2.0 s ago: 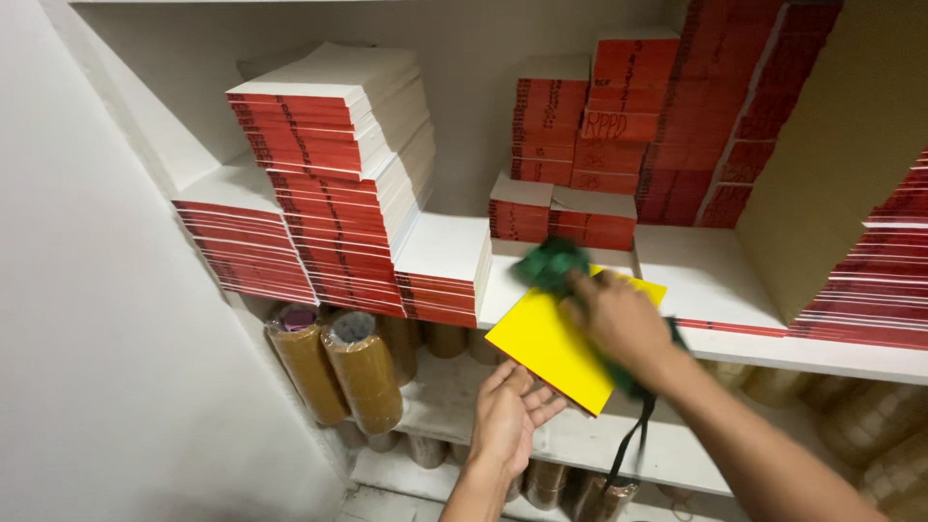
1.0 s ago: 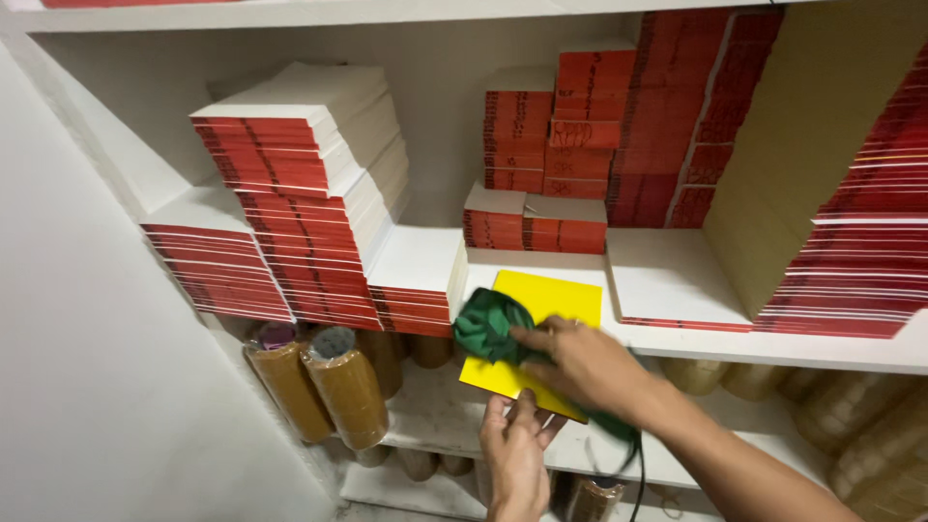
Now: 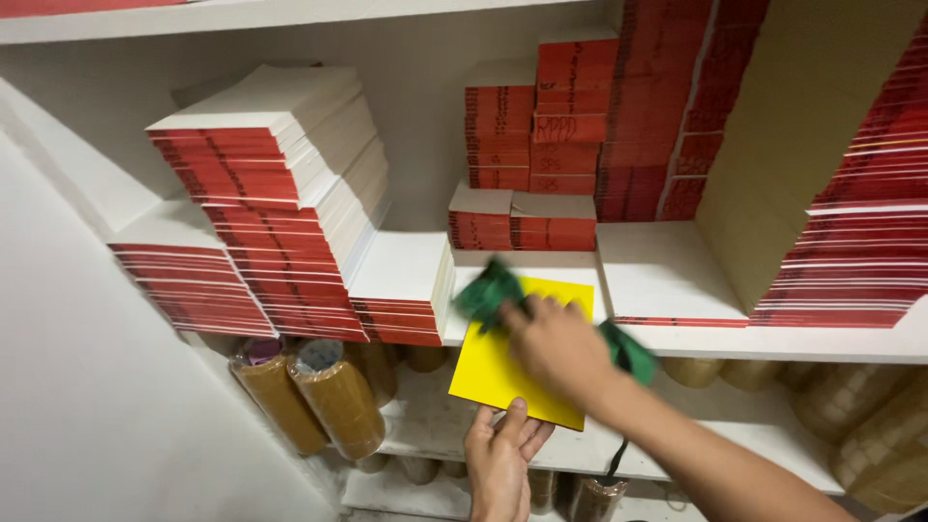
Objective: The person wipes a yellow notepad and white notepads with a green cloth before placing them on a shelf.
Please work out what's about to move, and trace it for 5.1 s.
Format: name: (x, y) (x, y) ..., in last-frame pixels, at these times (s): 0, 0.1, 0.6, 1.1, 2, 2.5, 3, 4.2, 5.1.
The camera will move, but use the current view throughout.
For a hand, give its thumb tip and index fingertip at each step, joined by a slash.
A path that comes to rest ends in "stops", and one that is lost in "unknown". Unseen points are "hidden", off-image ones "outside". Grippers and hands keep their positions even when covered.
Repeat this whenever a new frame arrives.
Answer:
green cloth: (493, 296) (478, 325) (483, 326) (526, 268) (482, 336) (554, 254) (881, 356) outside outside
bright yellow notepad with white back: (522, 351) (528, 342) (528, 343) (527, 342) (531, 334) (527, 341) (577, 225) (676, 274) (685, 269)
left hand: (521, 403)/(517, 390) (523, 407)/(516, 388) (520, 413)/(516, 400) (513, 404)/(514, 395) (516, 414)/(512, 400) (555, 391)/(534, 362) (608, 314)/(610, 269) (687, 332)/(646, 287) (654, 323)/(639, 265)
right hand: (517, 337)/(509, 310) (500, 373)/(487, 333) (506, 373)/(506, 341) (533, 296)/(534, 270) (504, 390)/(495, 348) (558, 287)/(565, 258) (902, 418)/(907, 360) outside outside

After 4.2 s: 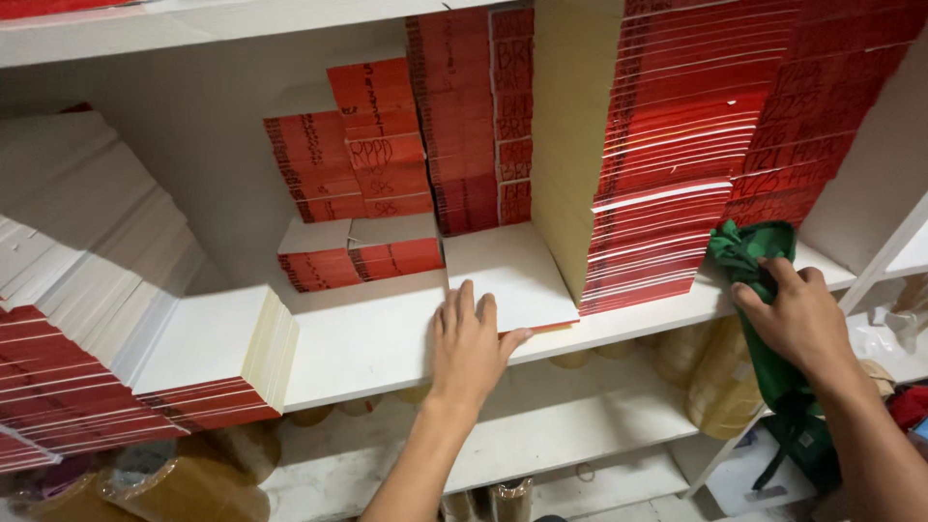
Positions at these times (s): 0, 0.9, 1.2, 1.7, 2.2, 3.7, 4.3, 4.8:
green cloth: (754, 268) (751, 264) (749, 261) (752, 260) (745, 256) outside outside outside
left hand: (526, 332)/(485, 296) (493, 332)/(469, 277) (489, 333)/(452, 275) (479, 333)/(453, 288) (481, 331)/(448, 284) outside outside outside
right hand: (740, 288)/(761, 261) (732, 289)/(759, 263) (731, 290)/(756, 264) (725, 289)/(754, 270) (721, 287)/(749, 270) outside outside outside

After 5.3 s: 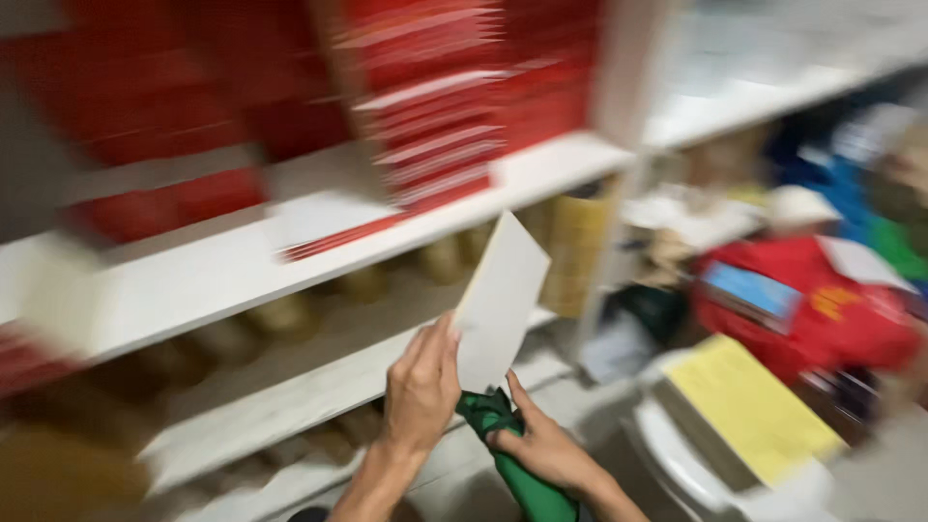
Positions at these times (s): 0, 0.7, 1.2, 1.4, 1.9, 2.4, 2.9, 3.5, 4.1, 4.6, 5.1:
green cloth: (502, 435) (283, 352) (136, 283) (183, 218) (102, 361) (176, 246) (200, 238) (125, 298) (97, 343) (199, 260) (233, 227)
white notepad with yellow label: (499, 302) (176, 313) (145, 319) (125, 317) (129, 318) (104, 326) (113, 330) (114, 323) (130, 307) (115, 321) (104, 322)
left hand: (453, 337)/(453, 311) (150, 331)/(160, 327) (149, 372)/(129, 361) (185, 387)/(181, 370) (191, 385)/(185, 374) (134, 375)/(138, 368) (123, 385)/(118, 369) (117, 389)/(115, 370) (145, 390)/(132, 376) (160, 388)/(119, 363) (194, 382)/(172, 332)
right hand: (493, 438)/(506, 366) (305, 376)/(294, 312) (176, 308)/(175, 283) (203, 247)/(211, 217) (135, 401)/(135, 348) (193, 273)/(210, 250) (205, 266)/(232, 247) (134, 337)/(163, 313) (97, 398)/(130, 360) (209, 299)/(226, 264) (223, 254)/(254, 240)

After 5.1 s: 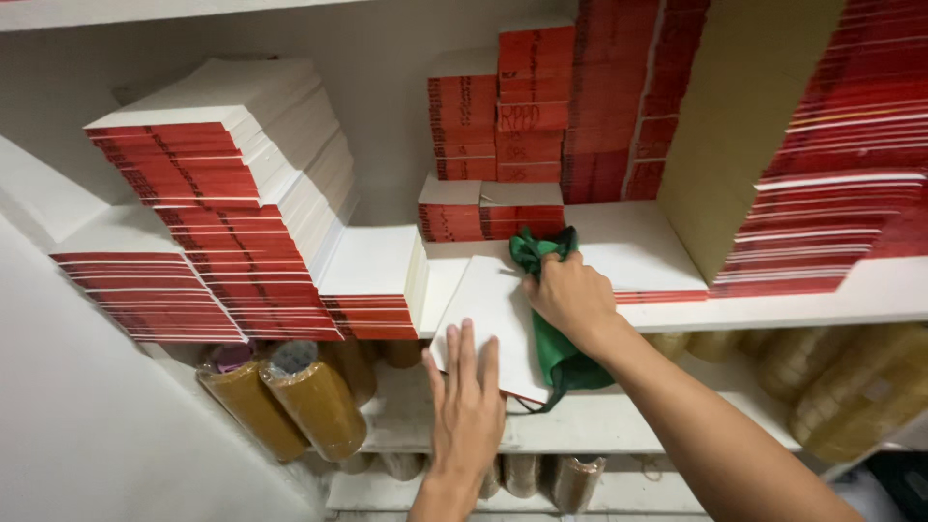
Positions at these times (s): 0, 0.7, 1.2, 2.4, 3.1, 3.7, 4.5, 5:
green cloth: (544, 257) (627, 246) (478, 332) (485, 280) (485, 286) (523, 253) (501, 269) (503, 255)
white notepad with yellow label: (496, 325) (499, 290) (514, 322) (493, 337) (500, 332) (500, 337) (491, 333) (487, 333)
left hand: (489, 388)/(494, 340) (466, 308)/(464, 316) (427, 355)/(477, 339) (450, 366)/(466, 363) (461, 362)/(473, 368) (480, 363)/(480, 351) (474, 375)/(470, 359) (469, 379)/(468, 369)
right hand: (530, 279)/(554, 272) (626, 260)/(641, 227) (493, 382)/(494, 332) (508, 312)/(504, 292) (499, 316)/(500, 297) (526, 277)/(532, 255) (507, 295)/(513, 281) (506, 281)/(516, 252)

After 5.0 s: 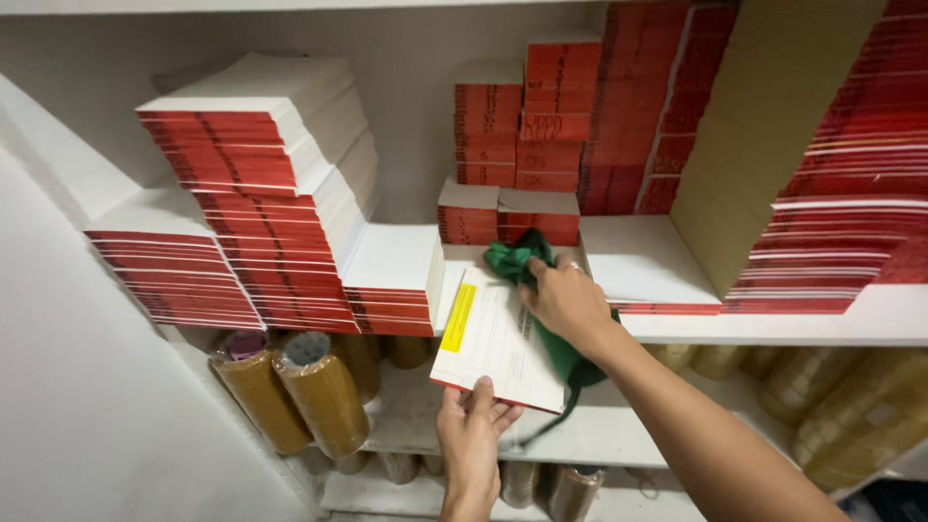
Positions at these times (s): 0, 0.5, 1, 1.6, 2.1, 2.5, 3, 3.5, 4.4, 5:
green cloth: (521, 261) (554, 362) (926, 325) outside outside (927, 298) (922, 297) outside outside outside
white notepad with yellow label: (502, 336) (506, 321) (553, 239) (644, 272) (645, 267) (644, 257) (648, 256) (650, 260) (652, 261) (673, 286)
left hand: (482, 380)/(481, 371) (520, 386)/(509, 366) (583, 285)/(572, 247) (644, 334)/(671, 291) (682, 317)/(666, 287) (682, 306)/(669, 274) (631, 305)/(600, 271) (625, 303)/(598, 274) (624, 308)/(593, 269) (756, 444)/(744, 448)
right hand: (523, 287)/(533, 259) (571, 415)/(570, 368) (905, 358)/outside (911, 341)/outside (909, 334)/outside (910, 332)/outside (901, 331)/outside (898, 332)/outside (894, 334)/outside outside

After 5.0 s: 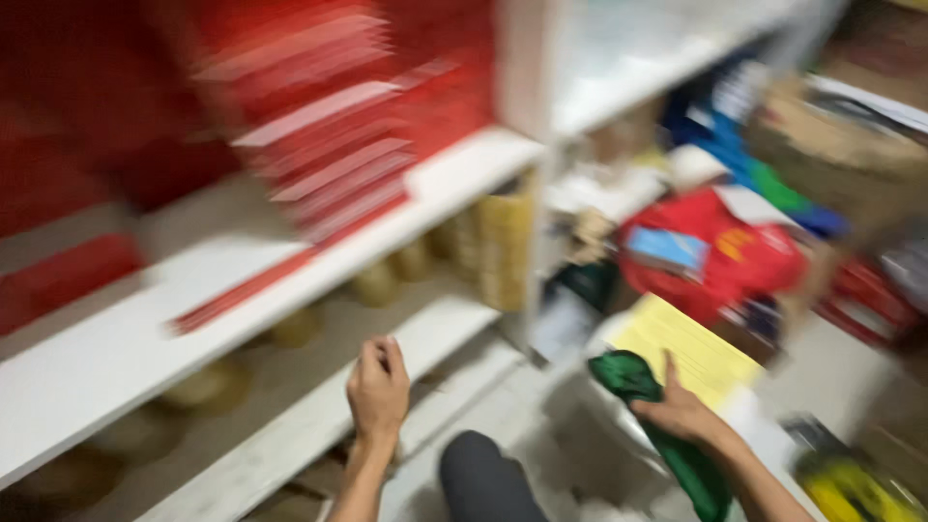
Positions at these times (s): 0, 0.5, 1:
green cloth: (641, 394) (676, 433) (696, 451)
left hand: (389, 343)/(387, 351) (611, 398)/(607, 401) (661, 386)/(651, 393)
right hand: (636, 407)/(670, 348) (675, 454)/(692, 393) (692, 474)/(708, 412)

